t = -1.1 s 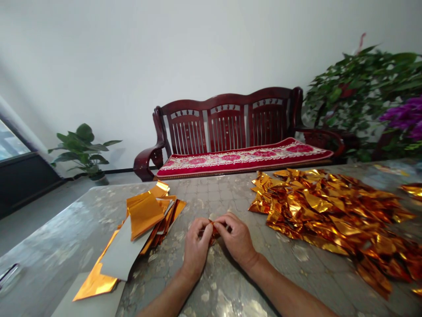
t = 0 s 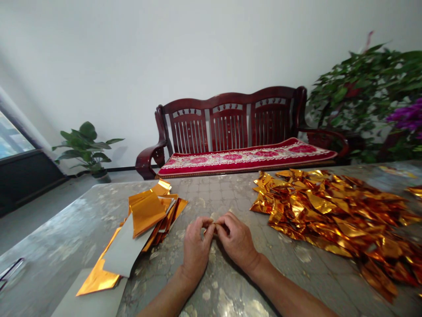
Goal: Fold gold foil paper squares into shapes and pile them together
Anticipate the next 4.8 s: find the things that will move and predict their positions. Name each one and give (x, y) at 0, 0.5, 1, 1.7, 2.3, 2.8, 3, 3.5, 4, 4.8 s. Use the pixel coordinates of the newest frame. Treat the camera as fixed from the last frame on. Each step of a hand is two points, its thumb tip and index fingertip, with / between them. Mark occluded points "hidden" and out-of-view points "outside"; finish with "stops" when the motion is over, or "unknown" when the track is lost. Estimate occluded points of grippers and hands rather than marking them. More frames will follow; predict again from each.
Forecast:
small folded gold foil piece: (212, 228) (212, 229) (210, 231) (218, 220) (214, 222) (212, 219) (211, 221) (214, 224) (214, 228) (213, 218)
left hand: (211, 226)/(211, 224) (209, 226)/(211, 229) (205, 217)/(207, 220) (210, 222)/(211, 218) (209, 221)/(209, 224) (210, 223)/(213, 226) (211, 223)/(210, 218) (212, 224)/(214, 226) (212, 227)/(214, 230) (204, 218)/(207, 218)
right hand: (220, 225)/(217, 228) (220, 228)/(216, 230) (215, 228)/(213, 229) (223, 217)/(220, 220) (226, 214)/(225, 217) (215, 223)/(214, 223) (217, 222)/(217, 226) (218, 221)/(216, 224) (218, 224)/(216, 230) (223, 215)/(216, 217)

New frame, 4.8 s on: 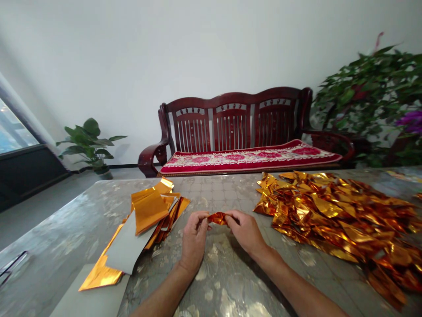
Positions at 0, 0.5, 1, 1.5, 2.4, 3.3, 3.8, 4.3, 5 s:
small folded gold foil piece: (217, 218) (216, 225) (216, 226) (218, 224) (323, 189) hidden hidden hidden hidden
gold foil square with grey back: (151, 212) (151, 212) (151, 212) (151, 212) (151, 212) (151, 212) (153, 212) (154, 211) (207, 225)
left hand: (208, 218)/(211, 218) (214, 221)/(216, 219) (215, 219)/(218, 225) (216, 221)/(215, 217) (218, 225)/(214, 217) (180, 201)/(181, 196) (147, 220)/(149, 219) (146, 217)/(147, 223) (195, 235)/(198, 240)
right hand: (227, 215)/(220, 217) (224, 221)/(217, 221) (221, 222)/(215, 229) (229, 219)/(224, 218) (328, 185)/(323, 184) (236, 216)/(230, 216) (236, 215)/(231, 216) (236, 216)/(230, 217) (229, 216)/(222, 213)

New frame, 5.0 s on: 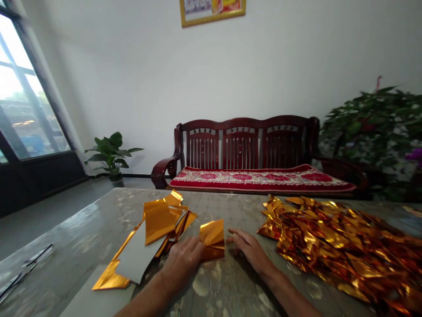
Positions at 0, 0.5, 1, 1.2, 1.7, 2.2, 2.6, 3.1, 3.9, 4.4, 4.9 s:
gold foil square with grey back: (212, 240) (230, 235) (223, 233) (222, 235) (223, 235) (223, 235) (223, 236) (223, 236) (220, 233) (218, 237) (210, 247)
left hand: (201, 248)/(203, 254) (212, 235)/(207, 216) (217, 249)/(220, 250) (217, 248)/(218, 255) (212, 247)/(213, 253) (212, 243)/(208, 252) (212, 244)/(209, 251) (213, 244)/(209, 249) (219, 259)/(224, 257) (216, 268)/(217, 266) (221, 274)/(231, 273)
right hand: (233, 233)/(227, 230) (241, 236)/(235, 235) (233, 250)/(232, 253) (233, 248)/(232, 251) (234, 245)/(239, 253) (236, 245)/(239, 252) (237, 245)/(240, 252) (236, 245)/(239, 251) (229, 245)/(235, 239) (240, 239)/(239, 236) (229, 247)/(233, 241)

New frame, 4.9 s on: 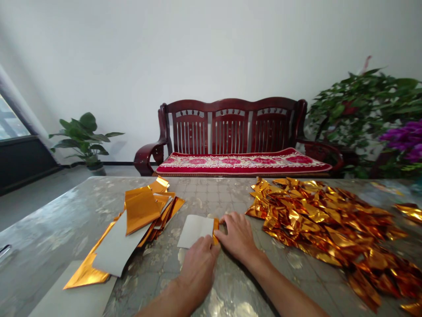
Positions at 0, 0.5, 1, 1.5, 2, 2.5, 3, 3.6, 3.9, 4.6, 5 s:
gold foil square with grey back: (198, 232) (201, 266) (201, 272) (203, 265) (211, 223) (211, 218) stops
left hand: (209, 256)/(219, 254) (205, 235)/(208, 229) (202, 238)/(203, 234) (204, 232)/(202, 233) (199, 227)/(205, 228) (202, 230)/(206, 232) (204, 232)/(202, 239) (202, 228)/(197, 236) (202, 227)/(196, 235) (202, 227)/(199, 224) (209, 239)/(211, 236)
right hand: (218, 229)/(221, 224) (211, 241)/(216, 238) (214, 247)/(216, 242) (215, 236)/(217, 239) (224, 228)/(218, 230) (219, 228)/(218, 231) (219, 229)/(221, 235) (220, 226)/(223, 231) (220, 226)/(223, 230) (221, 227)/(222, 229) (217, 227)/(221, 224)

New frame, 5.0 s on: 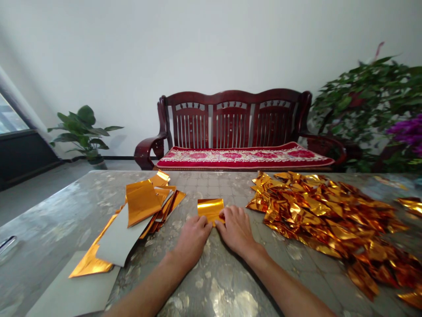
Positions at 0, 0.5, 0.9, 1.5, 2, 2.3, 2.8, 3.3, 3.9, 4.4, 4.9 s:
gold foil square with grey back: (210, 210) (211, 213) (206, 222) (208, 258) (216, 228) (213, 212) (214, 216) (212, 216) stops
left hand: (210, 231)/(212, 229) (201, 236)/(204, 235) (213, 243)/(213, 247) (205, 235)/(206, 223) (203, 216)/(202, 222) (201, 216)/(202, 221) (206, 225)/(204, 230) (204, 220)/(201, 226) (204, 217)/(198, 221) (204, 218)/(199, 219) (208, 233)/(210, 230)
right hand: (218, 220)/(222, 217) (227, 217)/(227, 213) (221, 220)/(226, 217) (213, 232)/(218, 226) (223, 218)/(219, 220) (226, 219)/(219, 206) (221, 226)/(219, 224) (221, 220)/(223, 223) (220, 218)/(222, 219) (221, 218)/(223, 218) (216, 220)/(222, 216)

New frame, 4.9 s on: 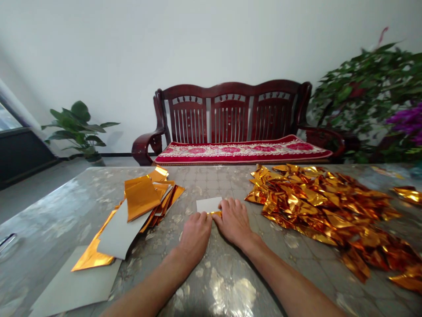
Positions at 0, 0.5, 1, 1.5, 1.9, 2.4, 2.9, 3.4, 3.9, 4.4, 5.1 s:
gold foil square with grey back: (209, 207) (211, 208) (212, 220) (210, 219) (212, 218) (213, 218) (215, 212) stops
left hand: (207, 226)/(209, 223) (205, 227)/(204, 226) (201, 214)/(207, 208) (198, 214)/(208, 215) (217, 231)/(213, 222) (212, 232)/(212, 221) (210, 215)/(209, 222) (207, 211)/(206, 216) (204, 211)/(200, 217) stops
right hand: (215, 213)/(221, 208) (229, 213)/(225, 212) (223, 217)/(212, 218) (220, 218)/(213, 218) (220, 226)/(218, 220) (224, 224)/(218, 219) (226, 216)/(221, 211) (226, 205)/(227, 210) stops

